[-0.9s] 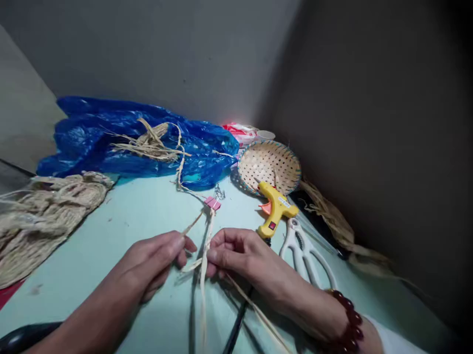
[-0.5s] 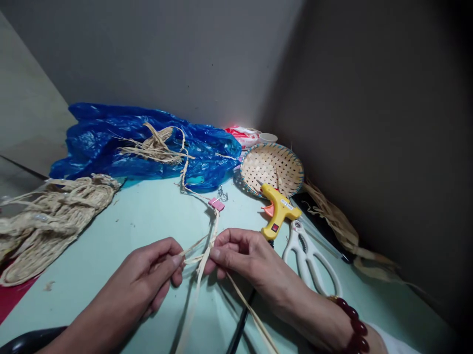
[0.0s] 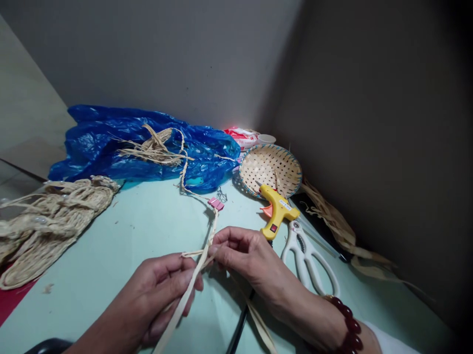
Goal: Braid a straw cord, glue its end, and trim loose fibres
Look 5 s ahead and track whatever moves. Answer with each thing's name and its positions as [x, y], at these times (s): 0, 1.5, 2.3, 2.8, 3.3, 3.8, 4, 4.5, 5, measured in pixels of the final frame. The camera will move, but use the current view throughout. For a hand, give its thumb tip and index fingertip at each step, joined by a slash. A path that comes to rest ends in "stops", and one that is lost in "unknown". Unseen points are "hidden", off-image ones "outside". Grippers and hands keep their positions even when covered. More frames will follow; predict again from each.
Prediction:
left hand: [204, 267]/[197, 288] [209, 253]/[205, 260] [221, 258]/[212, 266] [216, 262]/[204, 277] [217, 266]/[205, 276] [213, 260]/[209, 274] [208, 257]/[202, 266] [207, 254]/[205, 251] [202, 255]/[202, 246]
right hand: [206, 249]/[208, 253] [201, 262]/[207, 263] [212, 263]/[212, 263] [212, 267]/[215, 284] [206, 276]/[203, 293] [213, 283]/[212, 300] [206, 282]/[213, 293] [210, 265]/[204, 287] [203, 261]/[201, 284]

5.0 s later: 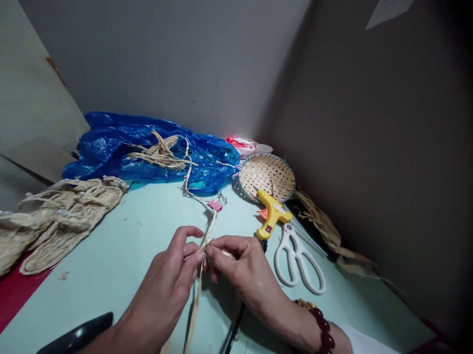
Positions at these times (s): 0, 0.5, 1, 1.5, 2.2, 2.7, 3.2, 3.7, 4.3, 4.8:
left hand: [206, 247]/[206, 240] [207, 257]/[205, 275] [211, 252]/[204, 241] [201, 265]/[205, 224] [215, 259]/[206, 275] [209, 263]/[202, 282] [209, 266]/[206, 279] [202, 263]/[195, 287] [203, 263]/[199, 282] [203, 263]/[203, 284]
right hand: [208, 251]/[205, 271] [212, 256]/[210, 272] [209, 253]/[208, 269] [206, 251]/[210, 259] [220, 263]/[225, 285] [206, 309]/[201, 306] [199, 293]/[206, 302] [211, 267]/[209, 287] [212, 262]/[216, 278] [211, 261]/[212, 270]

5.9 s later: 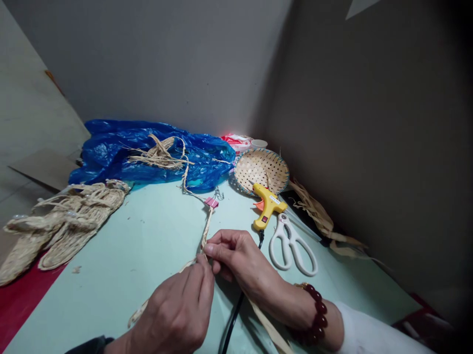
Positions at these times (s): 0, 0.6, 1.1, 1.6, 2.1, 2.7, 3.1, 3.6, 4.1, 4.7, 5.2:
left hand: [204, 279]/[211, 259] [207, 247]/[205, 262] [209, 251]/[203, 267] [207, 254]/[201, 270] [207, 253]/[200, 269] [201, 251]/[200, 266] [205, 250]/[199, 266] unknown
right hand: [203, 247]/[206, 257] [206, 246]/[207, 256] [213, 255]/[219, 270] [220, 279]/[216, 279] [194, 301]/[206, 292] [200, 262]/[198, 267] [207, 249]/[205, 260] [206, 251]/[207, 260] [204, 247]/[205, 254] [200, 251]/[208, 252] [206, 265]/[204, 264]

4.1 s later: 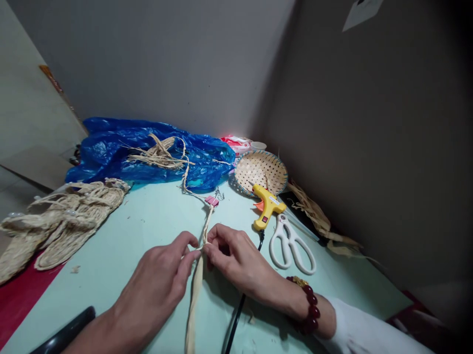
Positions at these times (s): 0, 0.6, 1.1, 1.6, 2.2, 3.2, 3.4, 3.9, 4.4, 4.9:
left hand: [201, 250]/[199, 262] [204, 263]/[206, 279] [208, 254]/[199, 274] [207, 258]/[203, 276] [206, 255]/[209, 272] unknown
right hand: [206, 246]/[208, 253] [204, 249]/[211, 250] [208, 264]/[206, 263] [204, 288]/[199, 286] [198, 265]/[202, 269] [201, 255]/[206, 263] [202, 256]/[205, 262] [209, 258]/[208, 264] [201, 254]/[208, 266] [204, 267]/[211, 282]

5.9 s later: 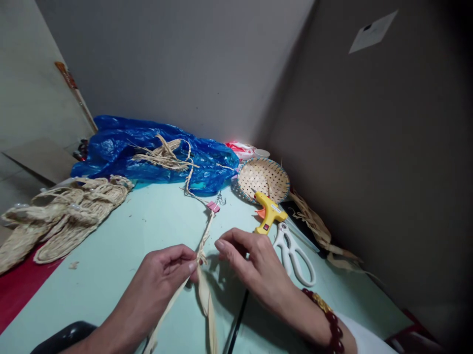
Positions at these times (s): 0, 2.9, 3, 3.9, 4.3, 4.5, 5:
braided straw cord: [208, 227] hidden [201, 223] [200, 205] [210, 187] [211, 182] [203, 175]
right hand: [216, 246]/[217, 264] [213, 199]/[215, 202] [212, 198]/[213, 201] [217, 191]/[221, 198] [215, 193]/[221, 199] [214, 195]/[226, 199] [212, 198]/[229, 195]

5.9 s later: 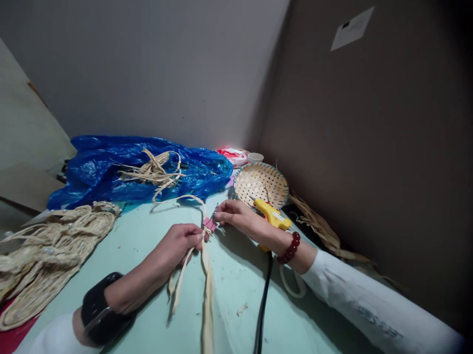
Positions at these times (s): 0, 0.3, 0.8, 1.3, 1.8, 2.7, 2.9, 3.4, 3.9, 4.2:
braided straw cord: [188, 197] [190, 206] [190, 206] [194, 209] stops
pink binder clip: [210, 225] [220, 224] stops
left hand: [207, 235]/[207, 241] [218, 241]/[214, 240] [216, 244]/[212, 241] [209, 239]/[207, 255] [215, 270]/[222, 256] [218, 243]/[212, 254] [220, 244]/[212, 255] [220, 239]/[214, 251] [217, 246]/[206, 262] [212, 241]/[206, 262]
right hand: [217, 216]/[219, 217] [213, 240]/[218, 248] [213, 236]/[219, 252] [217, 241]/[215, 248] [219, 244]/[218, 251] [229, 245]/[227, 254] [231, 258]/[224, 252] [216, 246]/[221, 249] [218, 243]/[225, 258] [222, 244]/[221, 261]

